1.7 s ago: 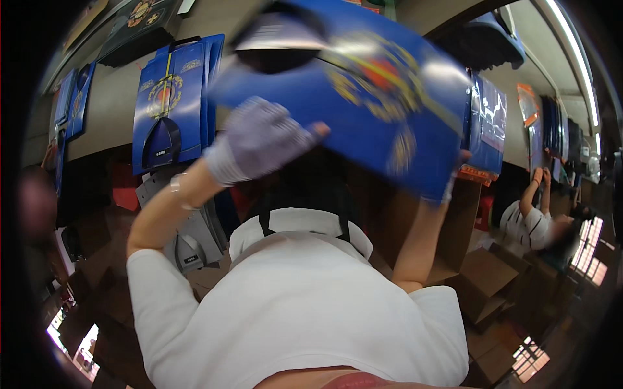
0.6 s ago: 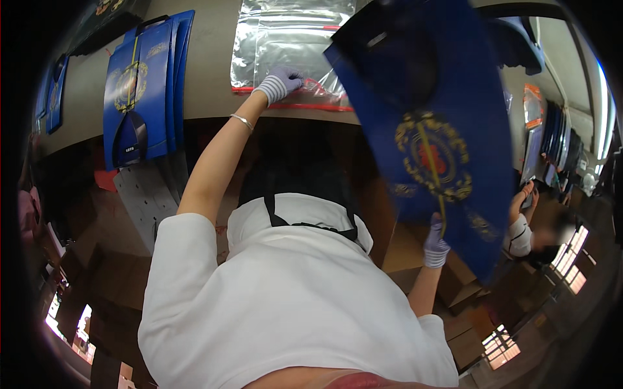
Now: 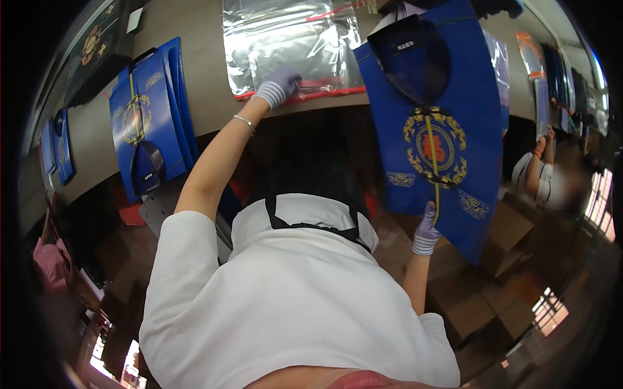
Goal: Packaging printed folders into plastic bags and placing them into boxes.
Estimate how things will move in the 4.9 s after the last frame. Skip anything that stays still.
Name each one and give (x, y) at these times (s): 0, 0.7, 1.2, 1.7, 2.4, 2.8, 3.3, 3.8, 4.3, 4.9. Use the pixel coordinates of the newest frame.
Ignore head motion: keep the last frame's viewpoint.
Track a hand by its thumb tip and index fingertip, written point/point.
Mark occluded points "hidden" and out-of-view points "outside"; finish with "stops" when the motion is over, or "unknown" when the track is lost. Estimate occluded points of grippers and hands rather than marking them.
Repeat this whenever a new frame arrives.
blue shirt-print folder: (432, 131) (396, 135) (351, 159) (360, 141) (364, 136) (323, 106) (318, 103) (318, 99) (332, 53) (315, 42)
clear plastic bag with orange header: (290, 41) (290, 43) (291, 30) (286, 33) (290, 41) (291, 22) (292, 23) (313, 87) (317, 46) (317, 35)
left hand: (297, 80)/(297, 76) (276, 20)/(272, 16) (303, 57)/(297, 54) (267, 77)/(268, 72) (268, 94)/(269, 88) (270, 70)/(263, 75) (262, 69)/(256, 71) (279, 174)/(280, 175) (289, 176)/(293, 178) (319, 103)/(318, 95)
right hand: (428, 201)/(436, 195) (408, 201)/(416, 198) (402, 207)/(403, 198) (391, 194)/(392, 188) (386, 196)/(386, 190) (359, 163)/(358, 167) (367, 49)/(370, 47) (367, 168)/(366, 169) (378, 134)/(376, 108) (428, 97)/(420, 112)

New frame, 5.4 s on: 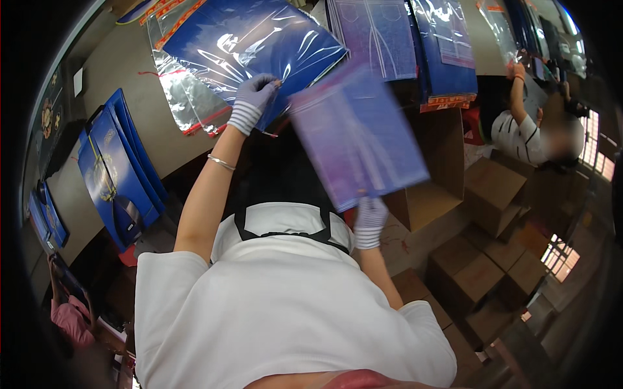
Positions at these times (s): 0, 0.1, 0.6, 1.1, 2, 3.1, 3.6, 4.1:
blue shirt-print folder: (255, 49) (254, 51) (209, 77) (194, 81) (188, 72) (209, 90) (216, 100) (210, 107)
clear plastic bag with orange header: (253, 47) (251, 49) (206, 76) (191, 80) (184, 71) (209, 90) (217, 99) (211, 106)
purple jeans-print sheet: (358, 136) (332, 140) (316, 146) (293, 155) (313, 138) (218, 84) (226, 75) (223, 78)
left hand: (277, 83)/(278, 84) (285, 82)/(285, 80) (251, 98)/(250, 94) (242, 95)/(243, 90) (247, 79)/(246, 75) (237, 110)/(235, 104) (219, 156)/(229, 154) (205, 153)/(215, 155)
right hand: (361, 191)/(359, 192) (333, 195)/(331, 195) (326, 196)/(333, 181) (324, 200)/(324, 179) (317, 191)/(322, 182) (255, 116)/(256, 111) (229, 158)/(227, 151) (426, 123)/(431, 122)

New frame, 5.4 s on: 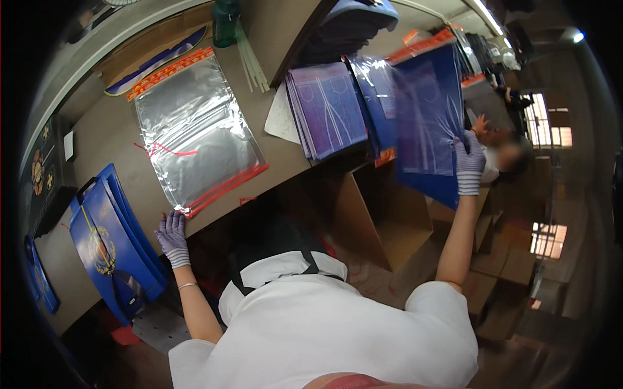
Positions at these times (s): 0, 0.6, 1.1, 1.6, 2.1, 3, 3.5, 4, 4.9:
blue shirt-print folder: (430, 122) (382, 95) (396, 112) stops
clear plastic bag with orange header: (428, 115) (382, 95) (395, 110) stops
blue shirt-print folder: (109, 248) (106, 250) (116, 185) (274, 163) (311, 156) (342, 188) (312, 244) (277, 233) (284, 211)
clear plastic bag with orange header: (195, 131) (195, 131) (195, 131) (185, 132) (197, 140) (201, 136) (204, 140) (204, 137) (198, 136)
left hand: (153, 229)/(163, 213) (123, 229)/(112, 227) (133, 257)/(139, 239) (211, 200)/(211, 192) (213, 169)/(210, 172) (213, 156)/(194, 143) (217, 188)/(215, 181) (200, 159)/(196, 160) (188, 197)/(185, 192)
right hand: (453, 134)/(456, 128) (364, 110)/(365, 98) (305, 156)/(261, 171) (341, 186)/(339, 185) (371, 216)/(379, 201) (395, 222)/(396, 210) (377, 245)/(370, 236) (338, 227)/(333, 224) (339, 233)/(336, 225)

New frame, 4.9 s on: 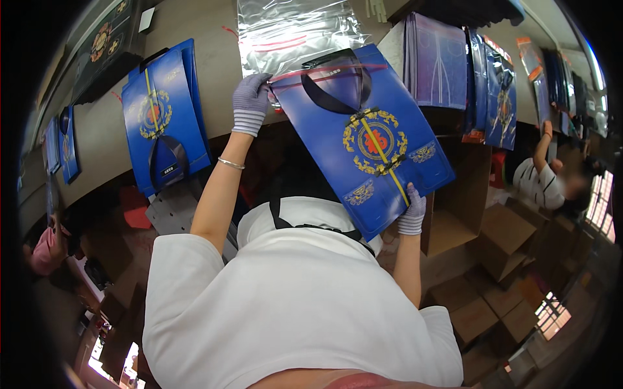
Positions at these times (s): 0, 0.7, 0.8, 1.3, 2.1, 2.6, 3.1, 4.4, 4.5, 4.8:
blue shirt-print folder: (365, 138) (334, 105) (343, 104) (338, 83) (342, 18) (352, 40) (356, 40) (352, 49) (362, 58) (316, 54)
clear plastic bag with orange header: (300, 34) (298, 31) (313, 31) (317, 44) (344, 21) (341, 40) (343, 41) (339, 48) (349, 56) (314, 56)
purple jeans-print sheet: (440, 63) (440, 63) (440, 63) (440, 63) (440, 63) (442, 65) (482, 125) (374, 107) (325, 49) (303, 49)
left hand: (269, 85)/(268, 79) (274, 78)/(270, 83) (289, 71)/(283, 76) (287, 103)/(285, 109) (322, 175)/(323, 178) (336, 112)/(335, 104) (338, 83)/(337, 85) (338, 94)/(339, 90) (336, 89)/(339, 84) (293, 88)/(294, 88)
right hand: (411, 184)/(409, 176) (377, 155)/(377, 164) (397, 102)/(393, 105) (390, 89)/(391, 89) (405, 112)/(398, 96) (433, 104)/(426, 118) (455, 170)/(447, 170) (388, 147)/(382, 136) (333, 92)/(325, 86) (370, 134)/(366, 134)

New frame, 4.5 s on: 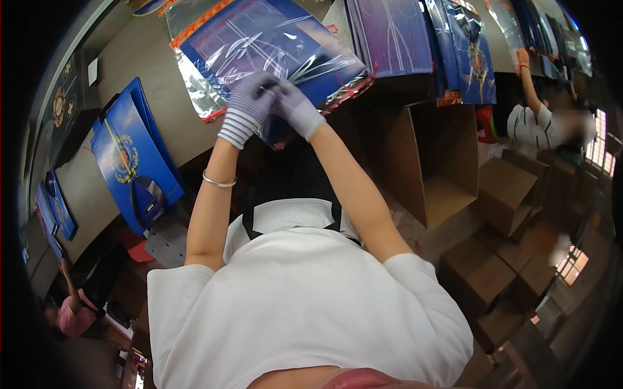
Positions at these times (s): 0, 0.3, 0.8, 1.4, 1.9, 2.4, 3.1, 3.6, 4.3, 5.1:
blue shirt-print folder: (268, 60) (223, 69) (212, 88) (210, 93) (186, 83) outside (492, 61) (451, 37) stops
clear plastic bag with orange header: (266, 58) (223, 69) (213, 87) (211, 91) (186, 82) outside (492, 61) (451, 37) stops
purple jeans-print sheet: (258, 51) (238, 57) (236, 69) (238, 70) (223, 64) (264, 44) hidden hidden hidden hidden
blue shirt-print folder: (131, 160) (131, 160) (131, 160) (131, 160) (131, 160) (131, 160) (131, 160) (131, 160) (143, 154) (362, 54)
clear plastic bag with orange header: (202, 76) (202, 76) (202, 76) (202, 76) (202, 76) (202, 76) (202, 76) (208, 43) (199, 49) (203, 56)
left hand: (276, 90)/(278, 83) (239, 99)/(241, 99) (223, 142)/(232, 141) (221, 147)/(230, 149) (176, 137)/(193, 117) (171, 140)/(185, 123) (173, 141)/(182, 131) (206, 125)/(198, 119) (123, 178)/(117, 188) (191, 64)/(181, 55)
right hand: (276, 93)/(268, 89) (333, 121)/(330, 122) (235, 142)/(233, 136) (449, 141)/(454, 140) (280, 87)/(273, 87) (334, 48)/(341, 32) (484, 42)/(485, 43) (290, 72)/(270, 56) (243, 74)/(239, 59) (423, 115)/(426, 104)

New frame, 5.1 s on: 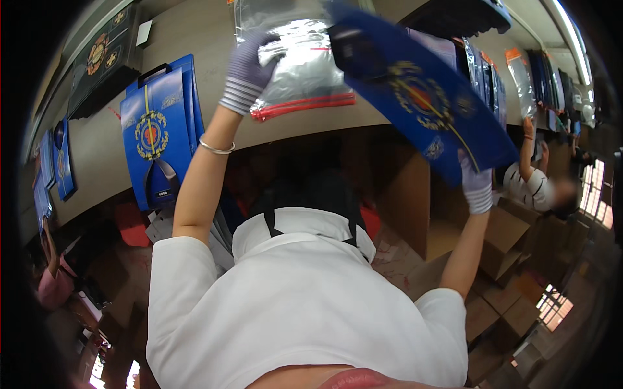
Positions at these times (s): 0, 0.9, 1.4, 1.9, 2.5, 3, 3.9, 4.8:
blue shirt-print folder: (421, 95) (387, 138) (343, 149) (356, 142) (354, 142) (355, 143) (340, 132) (328, 116)
clear plastic bag with orange header: (297, 53) (294, 54) (294, 41) (290, 46) (298, 51) (294, 46) (302, 46) (302, 46)
left hand: (281, 56)/(279, 44) (267, 33)/(266, 33) (289, 88)/(284, 76) (253, 94)/(251, 92) (261, 98)/(260, 96) (254, 95)/(253, 92) (276, 82)/(276, 86) (260, 78)/(261, 77)
right hand: (460, 154)/(463, 145) (403, 202)/(409, 196) (382, 196)/(381, 185) (382, 193)/(384, 184) (379, 196)/(380, 187) (381, 197)/(382, 187) (355, 199)/(356, 208) (366, 53)/(370, 51)

